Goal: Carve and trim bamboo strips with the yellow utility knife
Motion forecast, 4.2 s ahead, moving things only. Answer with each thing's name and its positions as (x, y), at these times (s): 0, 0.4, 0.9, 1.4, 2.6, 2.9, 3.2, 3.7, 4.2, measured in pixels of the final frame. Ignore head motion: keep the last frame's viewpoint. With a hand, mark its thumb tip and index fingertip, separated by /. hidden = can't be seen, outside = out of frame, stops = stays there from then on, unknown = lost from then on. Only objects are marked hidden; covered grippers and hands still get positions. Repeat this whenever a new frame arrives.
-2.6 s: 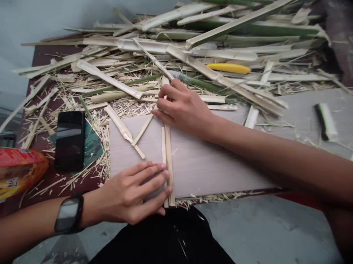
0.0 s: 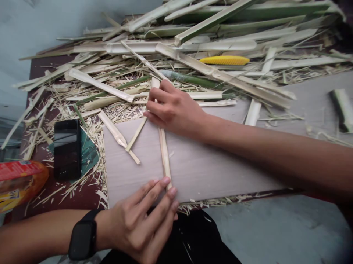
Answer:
carved bamboo strip with a scooped blade: (163, 143) (162, 140) (162, 140) (161, 140) (177, 141) (179, 138) (190, 128) (176, 130) (169, 144)
left hand: (169, 217)/(176, 205) (167, 213)/(172, 205) (170, 210)/(174, 203) (172, 207)/(172, 201) (164, 215)/(168, 205) (158, 214)/(166, 206) (150, 218)/(161, 210) (148, 179)/(151, 164) (154, 162)/(162, 150)
right hand: (146, 109)/(150, 111) (147, 109)/(150, 110) (148, 109)/(150, 111) (148, 110)/(150, 112) (170, 134)/(182, 116) (168, 134)/(184, 114) (174, 139)/(196, 112) (171, 120)/(204, 112) (166, 130)/(194, 130)

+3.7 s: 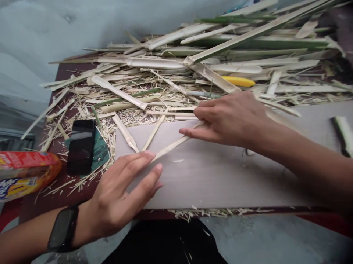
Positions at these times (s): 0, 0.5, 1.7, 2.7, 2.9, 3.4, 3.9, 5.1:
carved bamboo strip with a scooped blade: (185, 139) (177, 151) (177, 164) (175, 165) (175, 164) (175, 164) (175, 164) (180, 161)
yellow utility knife: (235, 81) (235, 81) (235, 81) (227, 80) (245, 63) (224, 109) hidden hidden
left hand: (156, 180)/(161, 167) (162, 165)/(170, 155) (167, 179)/(172, 170) (166, 175)/(172, 167) (168, 175)/(173, 168) (167, 176)/(172, 167) (169, 177)/(174, 167) (178, 185)/(180, 164)
right hand: (180, 129)/(211, 125) (175, 137)/(200, 140) (247, 104)/(243, 98) (224, 88)/(228, 75) (235, 73)/(240, 48) (242, 99)/(222, 90) (234, 102)/(283, 94) unknown

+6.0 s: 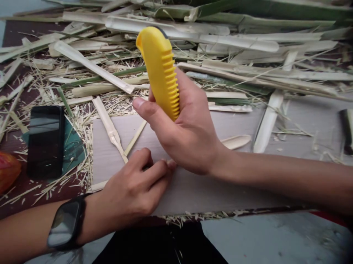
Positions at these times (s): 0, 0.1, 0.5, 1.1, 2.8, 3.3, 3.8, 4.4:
yellow utility knife: (164, 89) (163, 89) (169, 88) (185, 82) (175, 93) (176, 87) (184, 82) (202, 76)
left hand: (173, 193)/(175, 169) (175, 198)/(176, 169) (164, 183)/(166, 182) (167, 188)/(176, 165) (175, 197)/(172, 176) (170, 191)/(171, 178) (170, 190)/(173, 176) (170, 191)/(175, 174)
right hand: (132, 94)/(153, 102) (132, 98)/(155, 104) (133, 103)/(155, 109) (139, 86)/(170, 99) (148, 110)/(165, 115) (153, 105)/(165, 109) (152, 105)/(168, 113) (166, 95)/(178, 112)

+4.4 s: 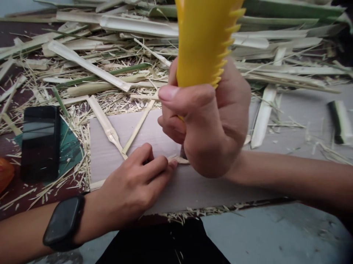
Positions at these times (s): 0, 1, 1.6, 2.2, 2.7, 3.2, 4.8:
yellow utility knife: (199, 62) (178, 74) (172, 81) (172, 83) (175, 78) (175, 78) hidden
left hand: (171, 188)/(175, 170) (179, 201)/(173, 174) (169, 185)/(170, 175) (180, 201)/(175, 173) (167, 184)/(172, 176) (168, 185)/(170, 176) (180, 210)/(176, 173)
right hand: (163, 85)/(176, 102) (150, 94)/(163, 102) (146, 101)/(160, 104) (146, 103)/(162, 105) (147, 99)/(164, 104) (149, 97)/(162, 103) unknown

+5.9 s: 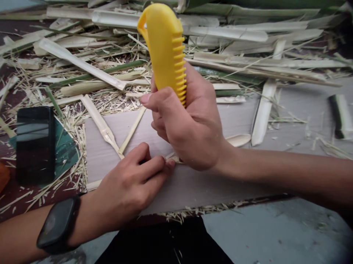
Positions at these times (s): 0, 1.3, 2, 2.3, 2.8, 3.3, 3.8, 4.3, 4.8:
yellow utility knife: (169, 75) hidden hidden (178, 76) (176, 73) hidden (178, 71) (174, 72) (172, 79)
left hand: (168, 185)/(174, 169) (168, 184)/(174, 169) (170, 189)/(174, 172) (164, 176)/(173, 170) (166, 179)/(172, 171) (175, 200)/(175, 171) (178, 208)/(172, 177) (172, 195)/(173, 173) (163, 176)/(172, 170)
right hand: (131, 99)/(159, 95) (163, 72)/(178, 80) unknown

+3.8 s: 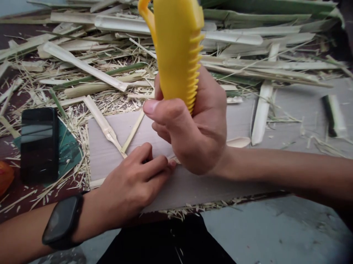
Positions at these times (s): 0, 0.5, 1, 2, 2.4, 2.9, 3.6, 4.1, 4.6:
yellow utility knife: (179, 73) (175, 75) (173, 81) (172, 83) (212, 84) (170, 83) (190, 63) (169, 85) (171, 80)
left hand: (179, 205)/(173, 175) (174, 193)/(173, 171) (164, 174)/(173, 168) (181, 213)/(176, 168) (174, 187)/(172, 175) (182, 214)/(176, 165) (165, 178)/(175, 166) (183, 210)/(173, 169) (179, 199)/(173, 169)
right hand: (145, 99)/(161, 97) (142, 100)/(164, 99) (139, 98)/(159, 97) (136, 91)/(153, 97) (147, 92)/(170, 101) (142, 101)/(155, 97) (152, 84)/(166, 83) (129, 101)/(157, 101) (130, 105)/(157, 103)

